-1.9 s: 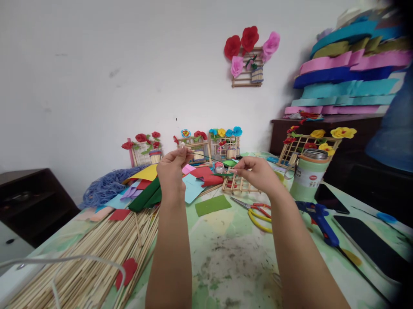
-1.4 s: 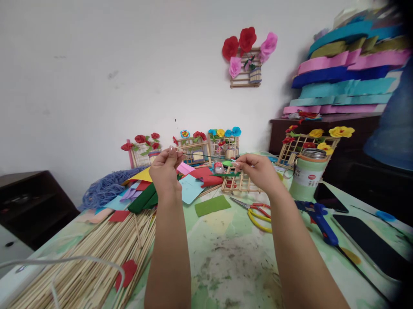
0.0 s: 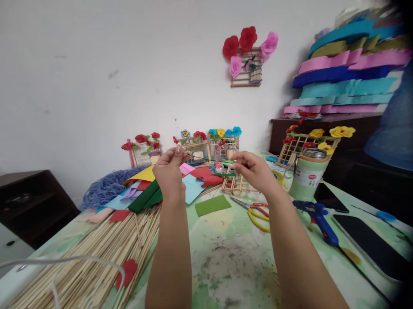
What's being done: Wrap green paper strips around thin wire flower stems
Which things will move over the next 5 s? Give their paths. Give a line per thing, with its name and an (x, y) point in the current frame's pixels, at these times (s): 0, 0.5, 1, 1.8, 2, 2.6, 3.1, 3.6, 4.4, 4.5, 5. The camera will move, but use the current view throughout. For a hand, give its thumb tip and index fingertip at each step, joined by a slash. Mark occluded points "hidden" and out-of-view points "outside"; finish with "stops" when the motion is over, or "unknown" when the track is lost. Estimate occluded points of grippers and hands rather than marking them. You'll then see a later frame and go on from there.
thin wire stem wrapped in green paper: (208, 160) (208, 160) (209, 159) (212, 159) (211, 159) (215, 159) (217, 159) (219, 159) (223, 159) stops
left hand: (183, 145)/(181, 149) (188, 145)/(186, 147) (189, 144)/(189, 149) (193, 147)/(193, 153) (194, 147)/(194, 153) (202, 147)/(200, 154) (208, 148)/(206, 154) (210, 150)/(210, 154) (215, 151)/(215, 158) (215, 151)/(215, 158) (221, 153)/(220, 159)

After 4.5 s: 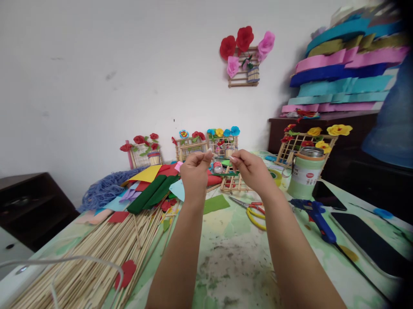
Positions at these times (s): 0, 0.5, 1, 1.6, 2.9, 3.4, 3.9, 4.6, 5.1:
thin wire stem wrapped in green paper: (219, 159) (222, 159) (224, 159) (246, 175) (252, 149) (246, 150) (235, 153) (226, 167) (235, 171)
left hand: (211, 150)/(212, 158) (217, 152)/(216, 159) (221, 154)/(220, 160) (235, 162)/(233, 164) (237, 179)/(233, 182) (229, 168)/(228, 173) (221, 161)/(219, 168) (218, 172)/(216, 180) (216, 161)/(210, 165)
right hand: (232, 159)/(233, 167) (232, 159)/(233, 168) (232, 161)/(233, 166) (254, 139)/(247, 148) (245, 150)/(247, 157) (237, 158)/(241, 163) (249, 151)/(250, 153) (254, 151)/(256, 153) (234, 169)/(234, 173)

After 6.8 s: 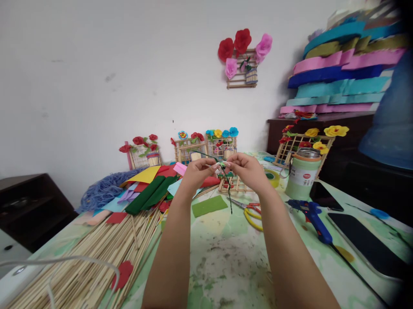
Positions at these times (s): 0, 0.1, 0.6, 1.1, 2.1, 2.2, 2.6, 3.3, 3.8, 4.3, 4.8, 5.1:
thin wire stem wrapped in green paper: (222, 169) (222, 169) (218, 169) (213, 174) (218, 164) (216, 166) (216, 164) (225, 186) (230, 197) (222, 200) (227, 190) (224, 187)
left hand: (221, 166)/(217, 165) (221, 167)/(217, 165) (211, 157)/(210, 151) (197, 149)/(194, 147) (206, 152)/(207, 155) (200, 150)/(202, 154) (215, 154)/(216, 159) (234, 183)/(226, 192) (235, 179)/(234, 176) (238, 172)/(233, 177) stops
right hand: (226, 163)/(227, 167) (227, 163)/(228, 166) (223, 164)/(226, 169) (220, 169)/(224, 175) (220, 168)/(222, 173) (221, 167)/(223, 172) (218, 168)/(220, 174) (229, 157)/(231, 162) (234, 156)/(231, 161) (232, 156)/(230, 161) (235, 155)/(234, 160) (238, 156)/(232, 160)

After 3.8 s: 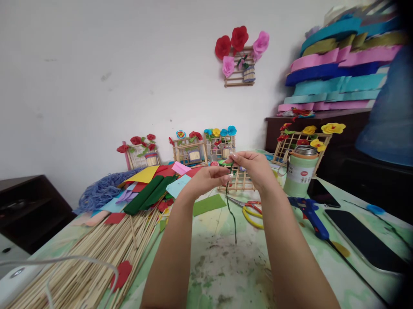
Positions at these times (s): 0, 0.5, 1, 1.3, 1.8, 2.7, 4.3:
thin wire stem wrapped in green paper: (227, 196) (219, 198) (224, 188) (221, 185) (226, 180) (217, 173) (192, 175)
left hand: (233, 178)/(232, 175) (235, 170)/(230, 176) (235, 173)/(232, 175) (234, 171)/(229, 175) (236, 170)/(231, 175) (231, 161)/(226, 169) (182, 143)/(184, 144)
right hand: (231, 154)/(228, 160) (228, 155)/(227, 160) (232, 153)/(231, 159) (235, 154)/(229, 158) (241, 149)/(237, 157) (231, 156)/(230, 160) (254, 165)/(253, 173)

